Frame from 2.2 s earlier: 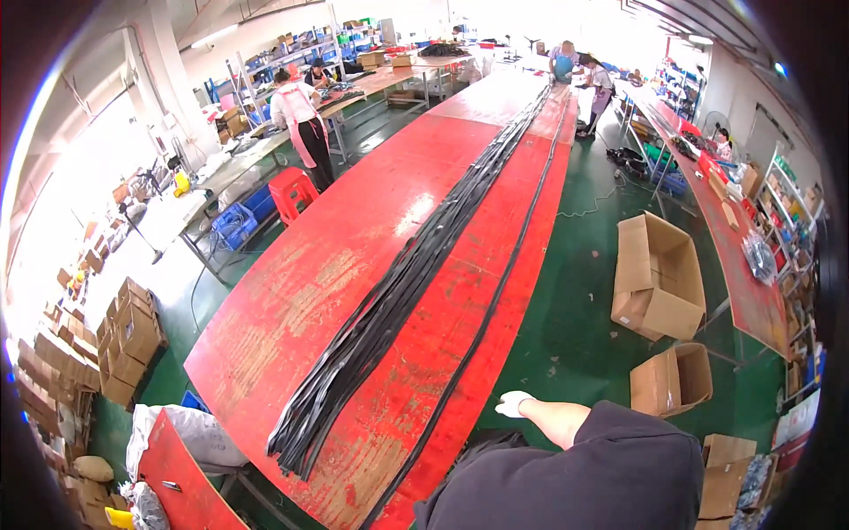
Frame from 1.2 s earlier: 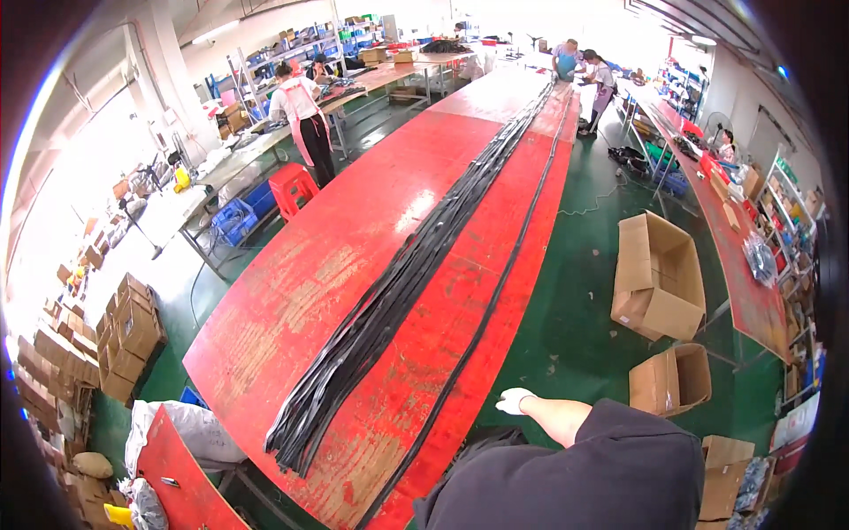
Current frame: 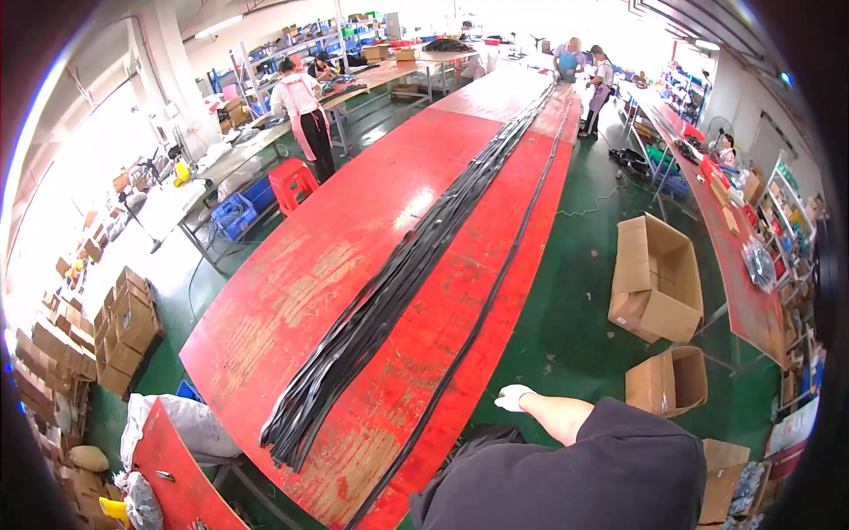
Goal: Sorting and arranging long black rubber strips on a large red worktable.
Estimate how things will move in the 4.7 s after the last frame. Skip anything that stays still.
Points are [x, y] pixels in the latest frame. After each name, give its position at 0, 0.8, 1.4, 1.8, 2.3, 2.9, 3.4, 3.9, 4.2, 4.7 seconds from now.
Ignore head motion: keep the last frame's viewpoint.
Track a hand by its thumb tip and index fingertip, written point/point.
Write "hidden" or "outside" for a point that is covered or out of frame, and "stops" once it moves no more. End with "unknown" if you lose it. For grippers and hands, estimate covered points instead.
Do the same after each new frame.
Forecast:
long black rubber strip: [494, 295] [484, 323] [444, 265] [384, 299] [379, 321] hidden hidden hidden hidden hidden
left hand: outside [312, 502]/[313, 503] [237, 457]/[240, 459] [237, 458]/[238, 457] [252, 459]/[252, 461] [427, 357]/[419, 351] [501, 259]/[492, 255] [548, 179]/[543, 176] [576, 151]/[574, 148] [561, 143]/[558, 142]
right hand: [496, 404]/[501, 401] [496, 409]/[504, 406] [504, 400]/[508, 399] [505, 401]/[509, 399] [533, 389]/[536, 389] [564, 360]/[567, 365] [620, 308]/[619, 316] [628, 264]/[632, 275] [624, 229]/[626, 236] [628, 182]/[628, 187]

